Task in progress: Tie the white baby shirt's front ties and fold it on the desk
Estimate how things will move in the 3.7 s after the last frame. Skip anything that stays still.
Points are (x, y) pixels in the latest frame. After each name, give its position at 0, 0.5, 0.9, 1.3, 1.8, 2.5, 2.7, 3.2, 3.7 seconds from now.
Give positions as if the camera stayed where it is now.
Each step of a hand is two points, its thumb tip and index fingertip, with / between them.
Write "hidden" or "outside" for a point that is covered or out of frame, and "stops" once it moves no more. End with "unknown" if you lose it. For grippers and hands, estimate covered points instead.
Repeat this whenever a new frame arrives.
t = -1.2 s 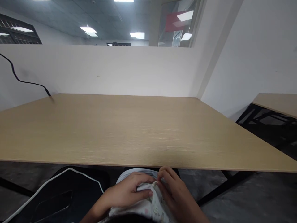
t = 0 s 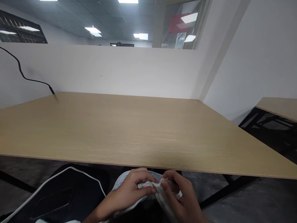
white patterned baby shirt: (157, 195) (162, 195) (153, 191) (150, 188) (152, 190) (150, 195) (150, 194) (154, 196) (154, 196)
left hand: (157, 192)/(156, 187) (155, 199)/(153, 193) (148, 186)/(152, 190) (144, 188)/(149, 188) (148, 193)/(147, 185) (157, 204)/(158, 199) (160, 204)/(158, 201) (158, 207)/(158, 204) (158, 202)/(157, 200)
right hand: (163, 185)/(162, 184) (170, 181)/(169, 184) (162, 187)/(154, 180) (163, 192)/(151, 185) (162, 192)/(148, 180) (156, 196)/(158, 199) (155, 199)/(159, 201) (160, 209)/(161, 209) (160, 199)/(159, 199)

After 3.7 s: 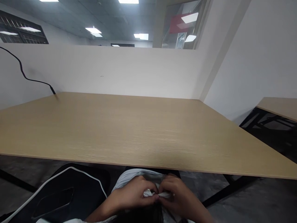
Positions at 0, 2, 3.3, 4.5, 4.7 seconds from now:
white patterned baby shirt: (155, 196) (151, 195) (167, 176) (151, 137) (151, 137)
left hand: (159, 202)/(158, 199) (135, 187)/(138, 186) (114, 115)/(110, 132) (126, 123)/(119, 122) (138, 119)/(135, 119)
right hand: (161, 199)/(160, 199) (168, 185)/(165, 185) (207, 147)/(207, 151) (179, 124)/(179, 123) (165, 125)/(166, 123)

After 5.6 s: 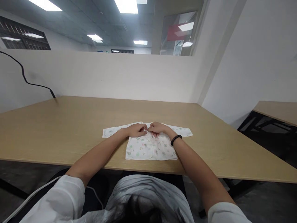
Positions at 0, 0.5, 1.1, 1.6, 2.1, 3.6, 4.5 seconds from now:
right hand: (148, 132)/(152, 133) (147, 132)/(150, 132) (151, 130)/(151, 131) (150, 129)/(151, 132) (148, 132)/(148, 130) (148, 138)/(154, 137) (155, 141)/(154, 135)

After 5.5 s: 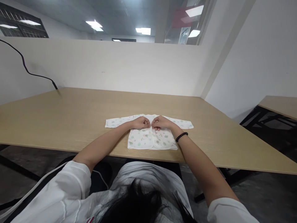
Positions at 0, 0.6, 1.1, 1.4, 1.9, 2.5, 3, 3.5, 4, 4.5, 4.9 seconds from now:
left hand: (151, 128)/(149, 129) (150, 127)/(148, 129) (149, 129)/(149, 127) (149, 128)/(149, 128) (149, 127)/(148, 126) (153, 136)/(151, 135) (153, 136)/(148, 134) (153, 136)/(148, 133) (152, 135)/(148, 134) (151, 134)/(147, 133) (149, 135)/(147, 133)
right hand: (153, 128)/(152, 128) (153, 129)/(153, 129) (153, 128)/(153, 127) (149, 128)/(156, 129) (154, 133)/(159, 130) (156, 135)/(157, 133) (156, 135)/(155, 134) stops

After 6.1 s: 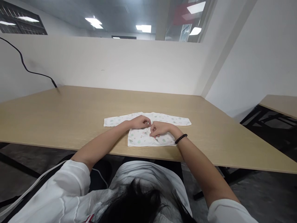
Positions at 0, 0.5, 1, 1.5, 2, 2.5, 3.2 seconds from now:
white patterned baby shirt: (149, 131) (149, 130) (150, 130) (150, 130) (150, 129) (151, 133) (152, 118)
left hand: (150, 127)/(151, 129) (148, 128)/(147, 130) (144, 121)/(148, 120) (144, 122)/(149, 121) (134, 118)/(136, 115) (126, 120)/(127, 123) (124, 112)/(124, 114)
right hand: (152, 138)/(156, 138) (151, 136)/(153, 139) (155, 120)/(150, 119) (153, 123)/(149, 121) (166, 118)/(163, 115) (171, 123)/(169, 124) (167, 116)/(172, 123)

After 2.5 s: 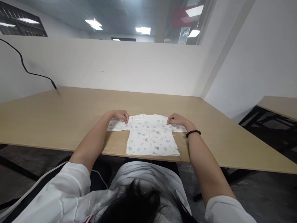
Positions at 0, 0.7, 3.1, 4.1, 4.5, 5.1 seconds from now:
white patterned baby shirt: (150, 134) (151, 119) (148, 125) stops
left hand: (126, 122)/(127, 124) (123, 113)/(123, 115) (118, 110)/(120, 108) (144, 122)/(147, 117) (146, 123)/(148, 119) (147, 119)/(143, 123)
right hand: (171, 124)/(168, 125) (166, 117)/(171, 124) (172, 117)/(166, 116) (152, 124)/(152, 122) (153, 129)/(151, 127) (152, 123)/(153, 120)

